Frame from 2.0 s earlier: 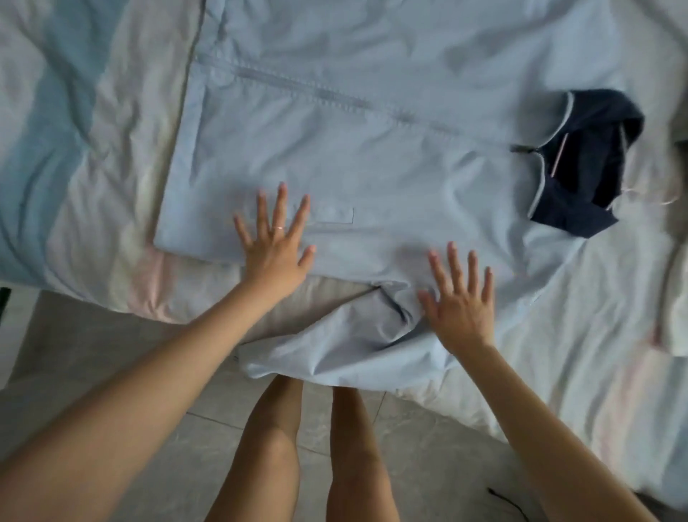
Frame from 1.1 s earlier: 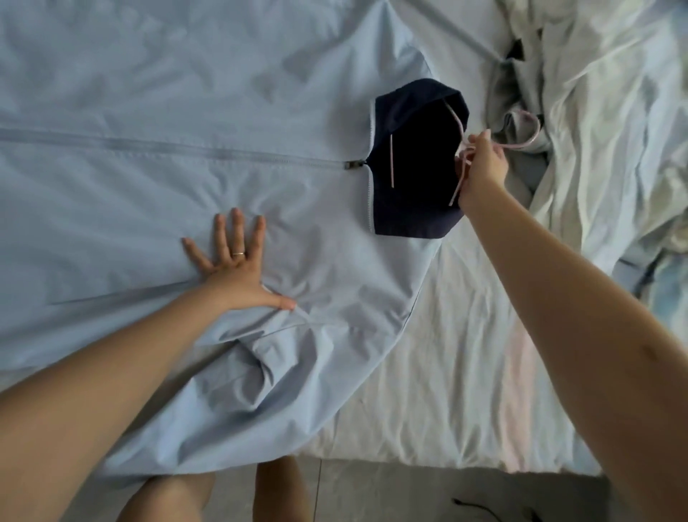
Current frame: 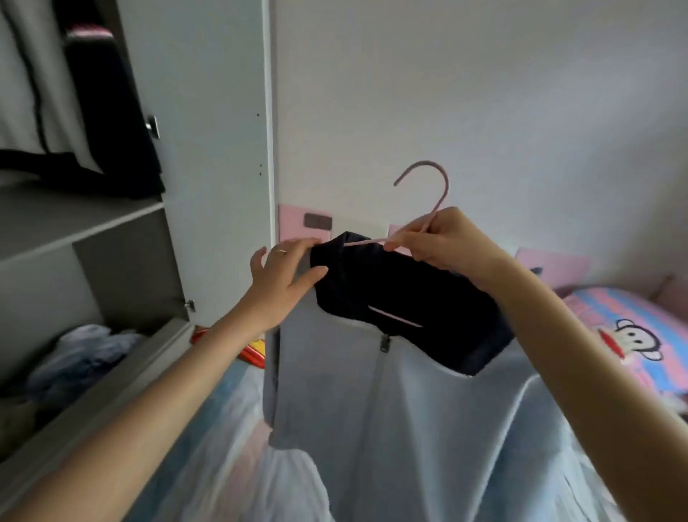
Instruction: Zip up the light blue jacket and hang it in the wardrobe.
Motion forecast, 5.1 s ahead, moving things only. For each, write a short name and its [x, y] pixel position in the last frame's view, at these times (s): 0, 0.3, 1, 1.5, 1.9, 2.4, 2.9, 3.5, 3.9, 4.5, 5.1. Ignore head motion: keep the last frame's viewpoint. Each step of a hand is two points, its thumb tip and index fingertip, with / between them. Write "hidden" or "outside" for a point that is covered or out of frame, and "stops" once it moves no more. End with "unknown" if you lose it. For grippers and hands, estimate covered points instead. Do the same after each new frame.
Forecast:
light blue zip jacket: [403, 398] [401, 388] [340, 368] [384, 413] [417, 427] [418, 414] [404, 376] [363, 439] [394, 432] [295, 402] [217, 349]
pink clothes hanger: [414, 237] [437, 199] [427, 232] [413, 234] [446, 264] [448, 259] [495, 243] [463, 277] [380, 263] [296, 219] [240, 185]
left hand: [326, 265]/[321, 244] [275, 306]/[278, 291] [227, 235]/[209, 231] [362, 351]/[349, 343] [394, 324]/[371, 338] [322, 306]/[321, 276] [321, 284]/[317, 270] [286, 262]/[292, 258] [344, 273]/[344, 277] [257, 222]/[254, 232] [203, 183]/[203, 184]
right hand: [397, 236]/[392, 245] [414, 195]/[410, 204] [407, 232]/[403, 253] [381, 230]/[376, 246] [421, 265]/[419, 277] [414, 270]/[418, 286] [460, 242]/[459, 251] [435, 279]/[433, 288] [386, 264]/[377, 243] [394, 282]/[388, 275] [233, 188]/[236, 183]

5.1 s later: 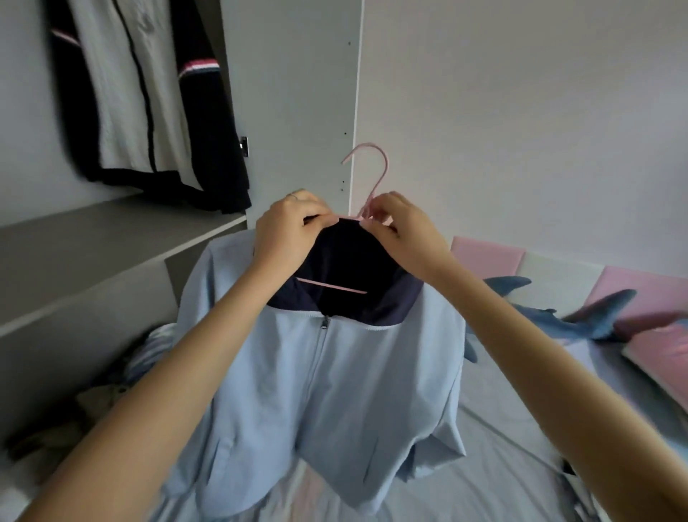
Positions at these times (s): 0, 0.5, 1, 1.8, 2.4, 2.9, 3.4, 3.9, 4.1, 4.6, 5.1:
light blue zip jacket: [317, 371] [329, 297] [330, 250] [232, 227] [203, 192] [156, 145] [110, 67] [101, 44] [121, 43] [133, 62] [133, 62]
pink clothes hanger: [360, 215] [331, 173] [323, 166] [224, 105] [194, 63] outside outside outside outside outside hidden
left hand: [335, 216]/[333, 216] [238, 212]/[238, 197] [258, 206]/[253, 191] [197, 117]/[190, 113] [163, 69]/[161, 68] outside outside outside outside [183, 69]/[165, 29] [185, 216]/[187, 202]
right hand: [364, 221]/[365, 215] [330, 172]/[335, 186] [314, 168]/[320, 179] [250, 120]/[253, 131] [229, 84]/[228, 94] [207, 30]/[211, 43] outside outside outside [151, 62]/[150, 35] [198, 185]/[207, 182]

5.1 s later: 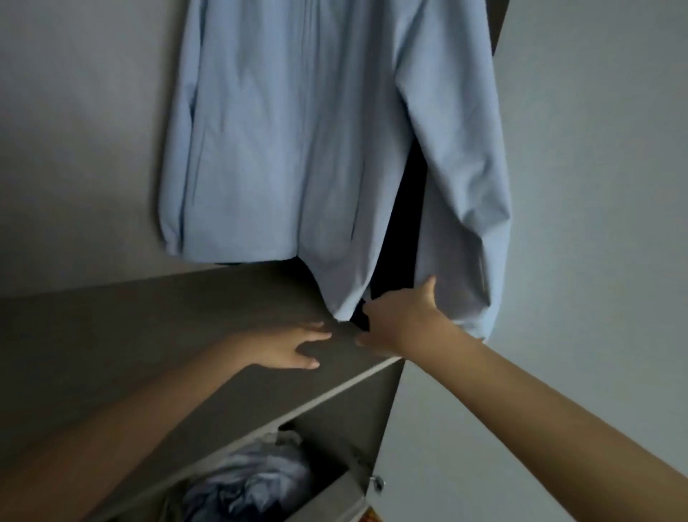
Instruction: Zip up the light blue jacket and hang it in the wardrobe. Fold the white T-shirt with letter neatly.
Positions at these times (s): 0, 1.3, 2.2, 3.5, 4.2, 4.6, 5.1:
left hand: [321, 361]/[333, 328] [223, 448]/[223, 396] outside unknown
right hand: [363, 329]/[378, 315] [246, 418]/[239, 408] outside unknown

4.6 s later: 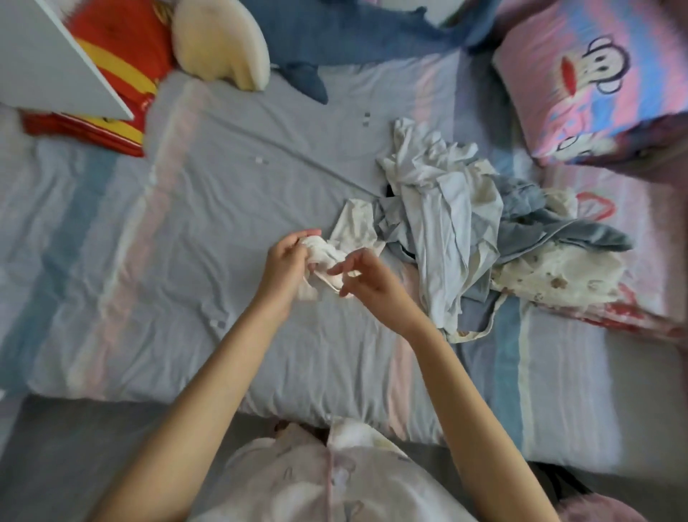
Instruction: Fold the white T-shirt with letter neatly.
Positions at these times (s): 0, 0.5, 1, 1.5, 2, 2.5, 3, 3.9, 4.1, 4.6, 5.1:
white T-shirt with letter R: [342, 245] [228, 292] [119, 265] [54, 213] [17, 285] outside outside outside outside [59, 273] [73, 291]
left hand: [304, 251]/[320, 234] [103, 218]/[106, 170] outside outside outside outside outside outside outside outside outside
right hand: [343, 284]/[344, 274] [278, 277]/[275, 280] [227, 233]/[227, 226] [94, 160]/[91, 173] outside outside outside outside unknown

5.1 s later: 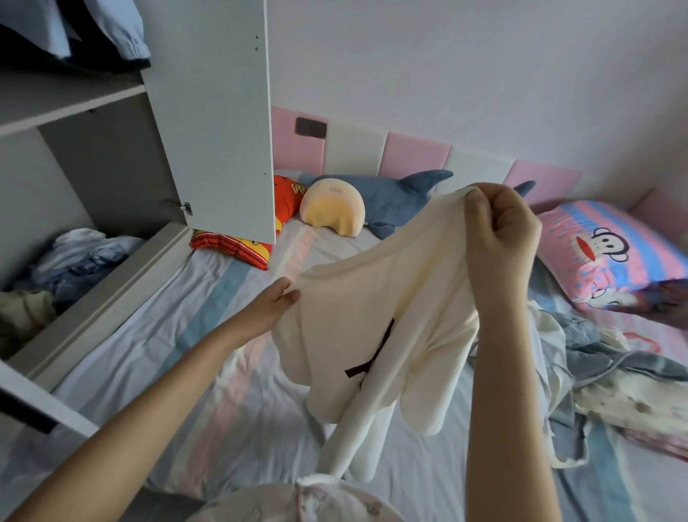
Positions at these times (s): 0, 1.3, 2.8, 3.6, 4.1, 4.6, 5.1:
white T-shirt with letter R: [382, 323] [359, 317] [391, 251] [347, 398] [343, 410] [343, 410] [336, 391]
left hand: [309, 290]/[297, 304] [238, 233]/[245, 232] [291, 192]/[300, 192] [245, 442]/[251, 443] [318, 427]/[324, 408] [344, 322]/[343, 307] [344, 316]/[343, 300]
right hand: [477, 196]/[466, 198] [499, 260]/[491, 269] [525, 259]/[515, 255] [418, 487]/[412, 487] [355, 440]/[356, 418] [366, 326]/[371, 313] [418, 321]/[422, 326]

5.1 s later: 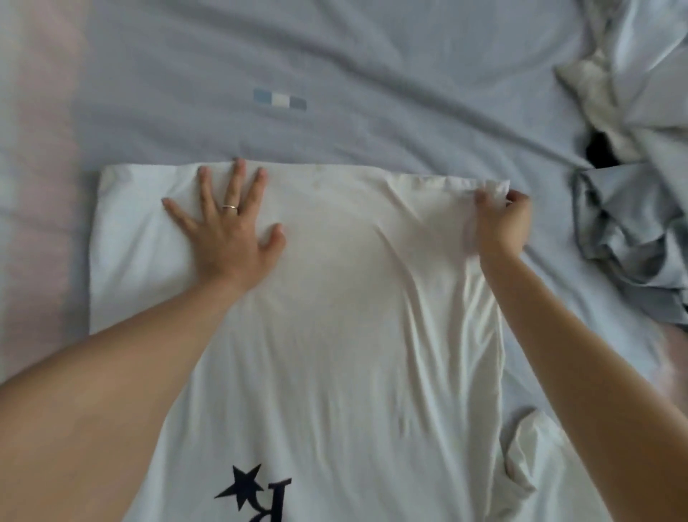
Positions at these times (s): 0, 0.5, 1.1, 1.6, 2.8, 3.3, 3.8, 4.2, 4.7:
white T-shirt with letter R: [306, 371] [303, 365] [303, 365] [303, 365] [303, 338] [321, 368] [321, 368] [321, 368] [308, 393]
left hand: [276, 230]/[259, 175] [275, 228]/[259, 174] [276, 227]/[259, 173] [274, 221]/[264, 175] [96, 176]/[78, 157] [147, 218]/[142, 166] [276, 395]/[279, 337] [319, 483]/[307, 428] outside
right hand: [484, 191]/[493, 201] [459, 191]/[481, 157] [385, 205]/[399, 162] [314, 210]/[329, 168] [278, 221]/[294, 176] [280, 222]/[294, 179] [350, 282]/[355, 237] [411, 438]/[408, 389] [504, 478]/[523, 452]

